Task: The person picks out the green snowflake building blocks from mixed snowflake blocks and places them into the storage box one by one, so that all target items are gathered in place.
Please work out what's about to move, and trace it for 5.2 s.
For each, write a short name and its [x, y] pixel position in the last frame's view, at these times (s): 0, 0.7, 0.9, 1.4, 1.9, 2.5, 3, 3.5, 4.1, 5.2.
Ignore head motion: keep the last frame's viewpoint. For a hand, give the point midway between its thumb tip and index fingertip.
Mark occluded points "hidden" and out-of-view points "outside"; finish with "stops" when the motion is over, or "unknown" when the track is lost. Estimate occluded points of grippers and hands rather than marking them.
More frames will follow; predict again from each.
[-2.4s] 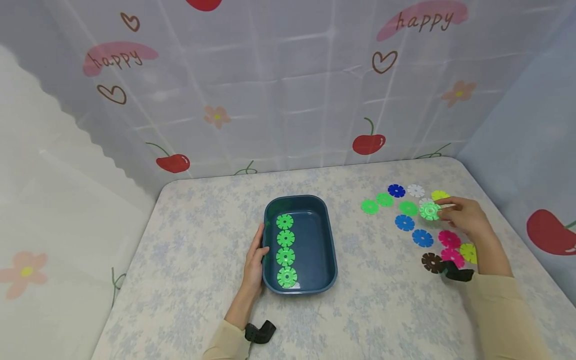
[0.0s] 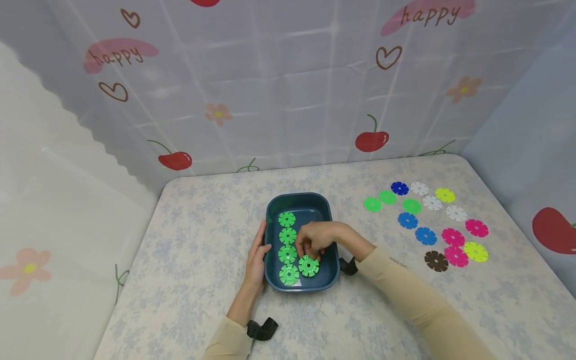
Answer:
green snowflake block: [411, 206] [411, 206] [411, 206] [411, 206] [411, 206] [411, 206] [411, 206] [411, 206] [412, 204] [405, 189]
right hand: [309, 258] [311, 263] [312, 264] [313, 264] [311, 251] [400, 191] [422, 194] [418, 202] [417, 205] [413, 186]

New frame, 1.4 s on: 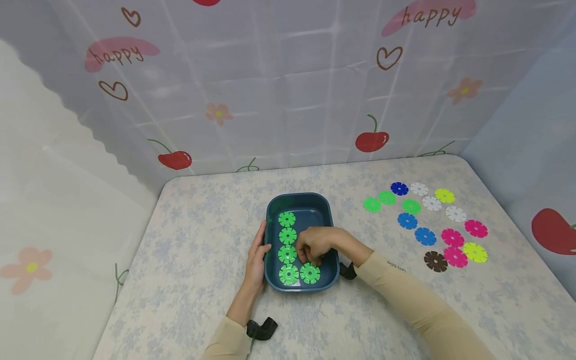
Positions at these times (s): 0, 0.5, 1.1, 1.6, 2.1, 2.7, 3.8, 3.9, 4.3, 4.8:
green snowflake block: [411, 206] [411, 206] [411, 206] [411, 206] [411, 206] [412, 205] [405, 190] [398, 190] [358, 195] [320, 220]
right hand: [313, 264] [311, 251] [399, 192] [421, 194] [418, 203] [417, 205] [413, 186] [406, 185] [365, 190] [323, 213]

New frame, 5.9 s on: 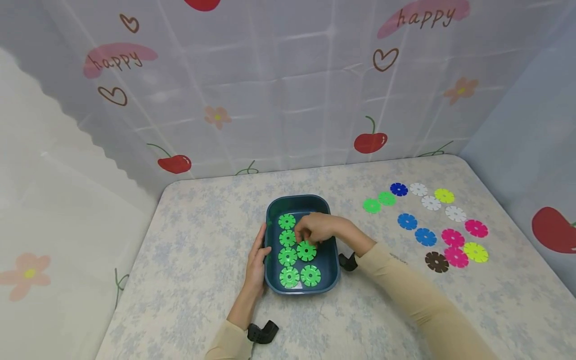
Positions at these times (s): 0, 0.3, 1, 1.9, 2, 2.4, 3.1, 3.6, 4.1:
right hand: [307, 242] [308, 244] [309, 247] [304, 236] [308, 227] [352, 196] [400, 181] [397, 190] [393, 196]

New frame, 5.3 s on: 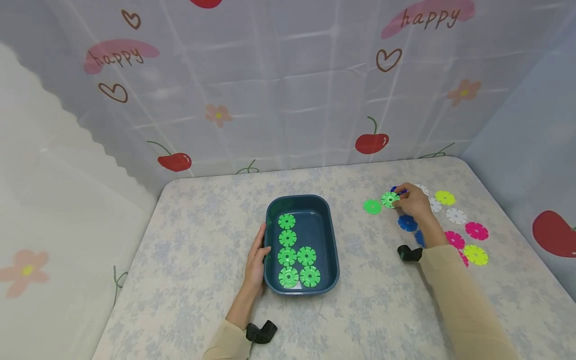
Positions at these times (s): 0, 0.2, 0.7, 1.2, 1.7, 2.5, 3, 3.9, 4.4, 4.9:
green snowflake block: [390, 200] [392, 201] [372, 184] [332, 193] [304, 213] [304, 233] [305, 235] stops
right hand: [396, 198] [399, 196] [380, 179] [338, 187] [307, 205] [305, 224] [307, 226] [306, 229] [307, 232] [305, 226]

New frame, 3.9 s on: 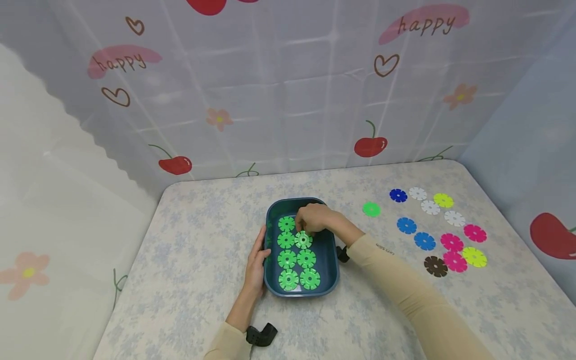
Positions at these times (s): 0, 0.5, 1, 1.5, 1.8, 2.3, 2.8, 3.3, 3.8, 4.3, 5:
green snowflake block: [372, 209] [372, 209] [372, 209] [372, 209] [372, 209] [372, 209] [371, 208] [371, 207] [371, 209] [366, 200] [339, 191]
right hand: [306, 231] [306, 234] [305, 228] [343, 196] [372, 189] [378, 200] [375, 208] [375, 209] [379, 206] [374, 197] [344, 187]

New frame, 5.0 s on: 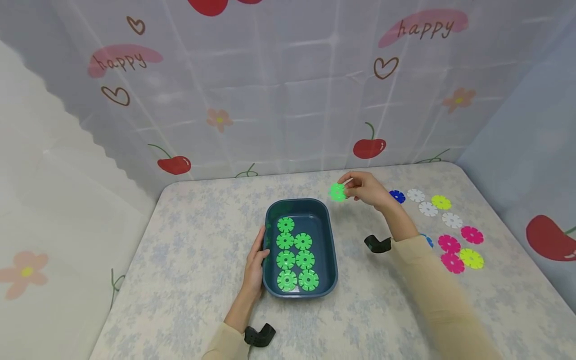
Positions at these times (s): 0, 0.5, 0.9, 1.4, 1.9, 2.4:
green snowflake block: [338, 192] [307, 206] [303, 215] [300, 220] stops
right hand: [343, 188] [310, 199] [304, 208] [303, 212] stops

